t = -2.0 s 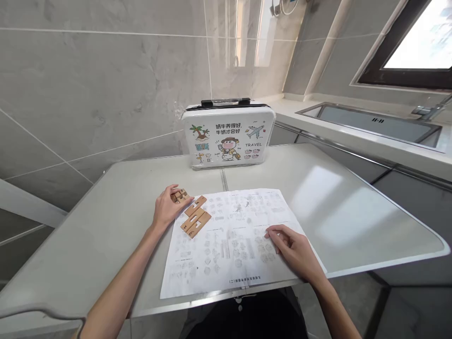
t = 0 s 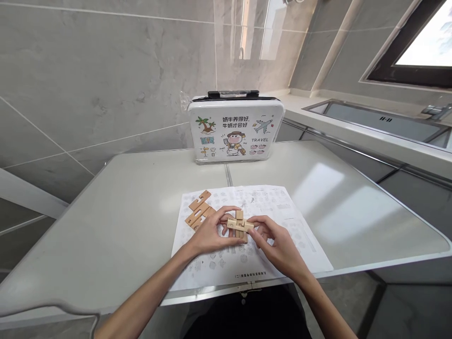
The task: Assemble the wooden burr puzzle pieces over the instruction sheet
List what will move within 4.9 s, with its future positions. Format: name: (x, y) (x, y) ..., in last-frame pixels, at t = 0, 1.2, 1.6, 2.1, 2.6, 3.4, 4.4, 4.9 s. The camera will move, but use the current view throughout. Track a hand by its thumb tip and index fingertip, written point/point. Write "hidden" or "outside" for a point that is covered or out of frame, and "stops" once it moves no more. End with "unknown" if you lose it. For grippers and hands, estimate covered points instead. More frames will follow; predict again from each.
chunky wooden burr puzzle: (238, 227) (233, 215) (236, 219) (234, 222) (234, 223) (235, 221) (235, 223) (235, 225)
left hand: (246, 244)/(241, 213) (241, 229)/(233, 205) (243, 236)/(234, 210) (244, 241)/(235, 215) (244, 243)/(235, 214) (243, 239)/(235, 212) (244, 241)/(240, 212) (241, 245)/(243, 212)
right hand: (250, 229)/(247, 225) (250, 231)/(245, 225) (248, 224)/(246, 221) (246, 226)/(242, 222) (246, 226)/(241, 223) (247, 224)/(242, 218) (242, 225)/(239, 221) (243, 225)/(242, 233)

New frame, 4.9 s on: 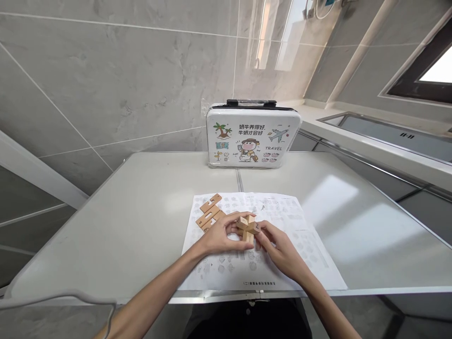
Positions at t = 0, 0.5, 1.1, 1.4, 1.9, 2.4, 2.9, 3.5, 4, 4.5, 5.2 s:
chunky wooden burr puzzle: (247, 228) (268, 211) (291, 197) stops
flat notched wooden slat: (213, 220) (213, 220) (213, 220) (213, 220) (213, 220) (213, 222) (218, 225) (236, 203) (239, 196) (230, 202) (229, 204)
flat slotted wooden slat: (208, 216) (208, 216) (208, 216) (208, 216) (208, 216) (208, 216) (208, 216) (219, 219) (226, 220) (222, 196) (221, 190)
left hand: (254, 249)/(256, 216) (240, 222)/(238, 200) (203, 198)/(202, 197) (208, 201)/(202, 206) (209, 201)/(200, 211) (207, 200)/(201, 211) (210, 201)/(197, 218) (220, 223)/(206, 225) (225, 223)/(212, 231) (218, 199)/(224, 199) (217, 201)/(221, 189)
right hand: (256, 229)/(254, 237) (277, 210)/(279, 229) (298, 196)/(296, 208) (297, 197)/(298, 209) (248, 213)/(246, 215) (220, 223)/(221, 211) (224, 230)/(227, 221) (238, 206)/(241, 206) (240, 200)/(241, 199) (234, 205)/(236, 206) (230, 206)/(229, 214)

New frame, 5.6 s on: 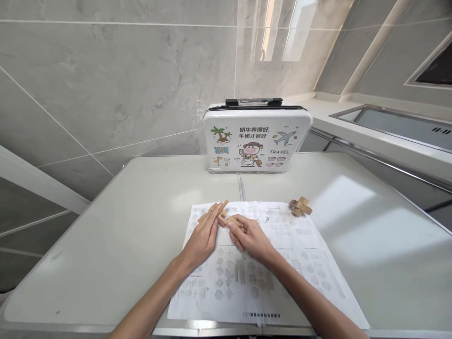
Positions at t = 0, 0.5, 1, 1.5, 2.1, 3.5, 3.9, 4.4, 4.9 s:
flat notched wooden slat: (230, 221) (228, 223) (224, 214) (228, 213) (229, 213) (225, 212) (224, 229) stops
flat slotted wooden slat: (221, 210) (222, 210) (232, 216) (234, 214) (233, 215) (230, 214) hidden hidden hidden
flat notched wooden slat: (208, 213) (208, 213) (208, 213) (208, 213) (208, 213) (206, 215) (218, 226) stops
left hand: (218, 223)/(224, 203) (217, 224)/(225, 203) (224, 230)/(235, 210) (222, 229)/(233, 213) (221, 225)/(230, 213) (202, 205)/(202, 217) (225, 205)/(218, 220) (229, 209)/(221, 225) (229, 210)/(223, 225)
right hand: (228, 222)/(228, 232) (228, 224)/(232, 235) (226, 224)/(235, 237) (226, 222)/(231, 233) (227, 223)/(228, 231) (233, 220)/(232, 229) (227, 233)/(225, 240) stops

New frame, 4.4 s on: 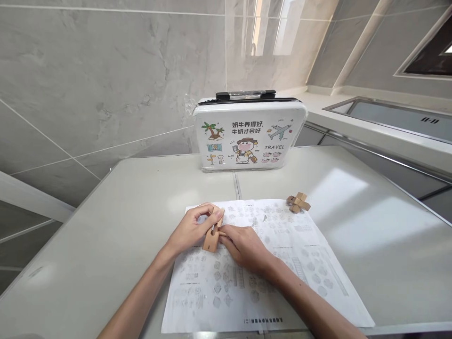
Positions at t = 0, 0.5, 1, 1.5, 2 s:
flat notched wooden slat: (221, 233) (221, 232) (210, 227) stops
left hand: (223, 211)/(216, 229) (223, 212)/(218, 228) (223, 243)/(222, 209) (218, 245)/(216, 214) (219, 245)/(216, 217)
right hand: (222, 235)/(222, 243) (224, 233)/(224, 244) (225, 231)/(223, 237) (225, 231)/(220, 235) (225, 227)/(222, 231)

